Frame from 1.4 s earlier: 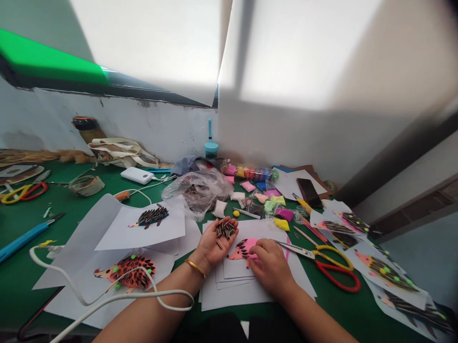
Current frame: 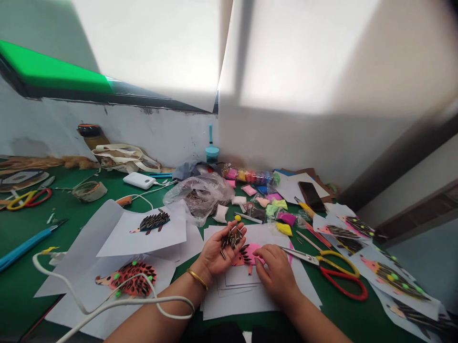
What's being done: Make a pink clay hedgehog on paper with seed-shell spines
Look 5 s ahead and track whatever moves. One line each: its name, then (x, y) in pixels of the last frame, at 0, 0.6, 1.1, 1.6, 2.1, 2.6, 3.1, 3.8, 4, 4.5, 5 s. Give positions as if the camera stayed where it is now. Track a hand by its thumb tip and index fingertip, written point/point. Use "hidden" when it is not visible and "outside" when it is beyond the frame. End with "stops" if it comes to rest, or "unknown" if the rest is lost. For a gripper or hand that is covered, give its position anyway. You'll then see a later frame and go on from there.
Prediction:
handful of sunflower seed shells: (233, 238) (230, 241) (226, 248) (228, 237) stops
single seed shell: hidden hidden hidden (258, 247) (251, 248) (248, 249) (247, 250) (248, 249) (247, 249) (248, 250) hidden
left hand: (230, 229)/(235, 222) (228, 227)/(241, 226) (227, 227)/(237, 231) (218, 224)/(229, 223) (218, 224)/(229, 224) (219, 224)/(230, 224) (218, 224)/(230, 224) (219, 224)/(230, 224) (218, 224)/(229, 224) (219, 224)/(230, 224) (222, 223)/(236, 225)
right hand: (259, 260)/(253, 256) (237, 246)/(233, 246) (229, 239)/(228, 241) (258, 246)/(254, 248) (254, 249)/(250, 251) (251, 249)/(248, 252) (251, 250)/(248, 252) (252, 248)/(250, 251) (252, 247)/(249, 250) (252, 248)/(249, 251) (233, 248)/(231, 248)

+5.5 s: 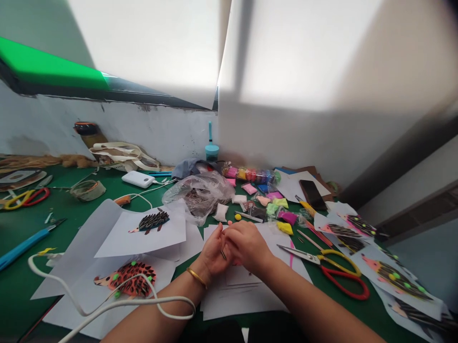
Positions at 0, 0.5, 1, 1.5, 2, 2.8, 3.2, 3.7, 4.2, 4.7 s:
handful of sunflower seed shells: (223, 245) (228, 235) (228, 236) (228, 235) (228, 235) (228, 236) (228, 235) (228, 236) (230, 236) (225, 239)
right hand: (228, 239)/(226, 239) (260, 249)/(258, 251) (255, 249)/(253, 252) (254, 250)/(252, 253) (255, 251)/(253, 251) (253, 247)/(250, 249) (253, 248)/(250, 249) (254, 246)/(250, 245) (251, 242)/(246, 239) (228, 235)/(227, 234)

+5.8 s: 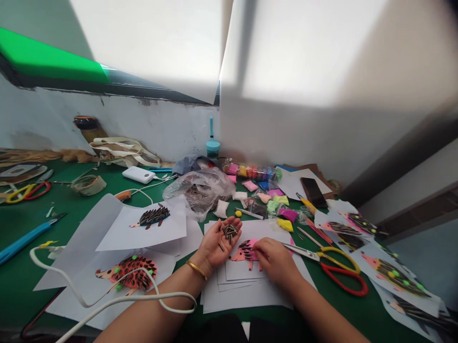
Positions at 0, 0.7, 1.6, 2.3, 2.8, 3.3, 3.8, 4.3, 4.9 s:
single seed shell: hidden hidden hidden hidden (246, 233) (256, 252) (253, 251) stops
right hand: (258, 250)/(254, 252) (254, 250)/(251, 252) (255, 249)/(253, 253) (242, 249)/(237, 245) (251, 234)/(246, 235) (260, 252)/(258, 256) (256, 252)/(256, 255) (258, 253)/(257, 253) (256, 254)/(252, 255)

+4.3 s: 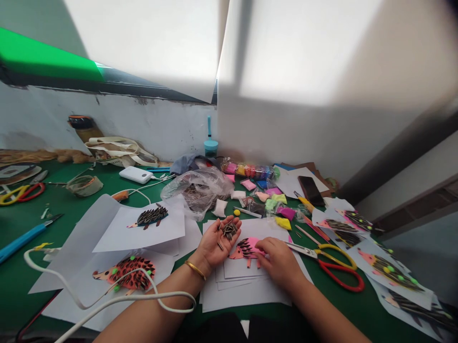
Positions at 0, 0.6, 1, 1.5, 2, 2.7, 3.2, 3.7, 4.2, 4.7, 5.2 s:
left hand: (221, 219)/(230, 217) (221, 219)/(231, 217) (222, 219)/(231, 217) (228, 222)/(239, 220) (229, 224)/(240, 221) (227, 221)/(236, 218) (224, 220)/(233, 217) (224, 220)/(233, 217) (221, 220)/(230, 217) stops
right hand: (257, 252)/(255, 251) (255, 252)/(251, 253) (255, 250)/(250, 246) (238, 241)/(237, 242) (243, 246)/(239, 242) (261, 247)/(257, 249) (258, 253)/(255, 254) (259, 256)/(256, 258) (258, 254)/(254, 256) (255, 254)/(254, 257) (259, 255)/(256, 255)

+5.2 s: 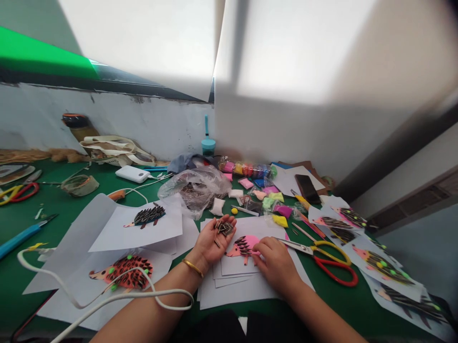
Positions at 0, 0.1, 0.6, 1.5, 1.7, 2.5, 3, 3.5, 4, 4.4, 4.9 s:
single seed shell: hidden hidden hidden hidden (242, 219) (248, 233) (248, 235) (247, 236) hidden hidden hidden
left hand: (218, 219)/(226, 216) (218, 219)/(226, 216) (219, 219)/(226, 216) (227, 222)/(233, 222) (223, 220)/(233, 216) (217, 218)/(224, 215) (217, 219)/(224, 215) (217, 218)/(225, 215) (221, 219)/(229, 215) (226, 221)/(233, 218) (225, 220)/(235, 217)
right hand: (256, 253)/(253, 253) (256, 253)/(254, 254) (253, 250)/(252, 254) (231, 232)/(229, 233) (246, 223)/(242, 218) (250, 232)/(248, 235) (250, 233)/(248, 236) (249, 234)/(248, 237) (245, 231)/(240, 228) (237, 223)/(234, 225) (253, 226)/(251, 229)

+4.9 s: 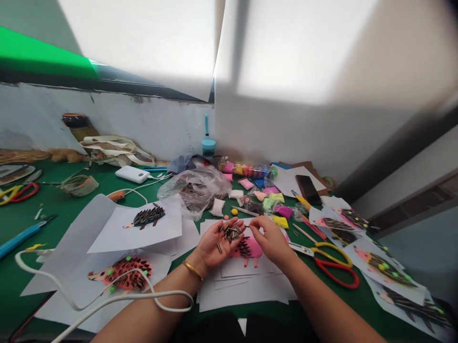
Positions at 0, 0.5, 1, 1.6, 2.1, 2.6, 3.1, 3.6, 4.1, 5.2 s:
handful of sunflower seed shells: (231, 232) (223, 229) (222, 228) (222, 228) (222, 229) (222, 229) (227, 232) (224, 233) (223, 228) (223, 227)
single seed shell: (247, 227) (251, 238) (248, 238) (248, 237) (246, 237) (246, 237) hidden hidden hidden hidden
single seed shell: hidden hidden hidden hidden hidden hidden hidden hidden (253, 233) (248, 242)
left hand: (225, 221)/(235, 218) (216, 220)/(224, 216) (216, 219)/(224, 216) (216, 220)/(225, 216) (216, 220)/(225, 216) (217, 219)/(225, 216) (221, 220)/(231, 216) (226, 222)/(231, 221) (219, 220)/(227, 216) (218, 220)/(226, 216)
right hand: (253, 227)/(251, 230) (255, 238)/(252, 241) (252, 237)/(250, 241) (254, 237)/(249, 233) (250, 237)/(244, 235) (250, 237)/(244, 238) (238, 234)/(234, 231) (231, 226)/(229, 227) (258, 235)/(253, 234) (251, 243)/(247, 244)

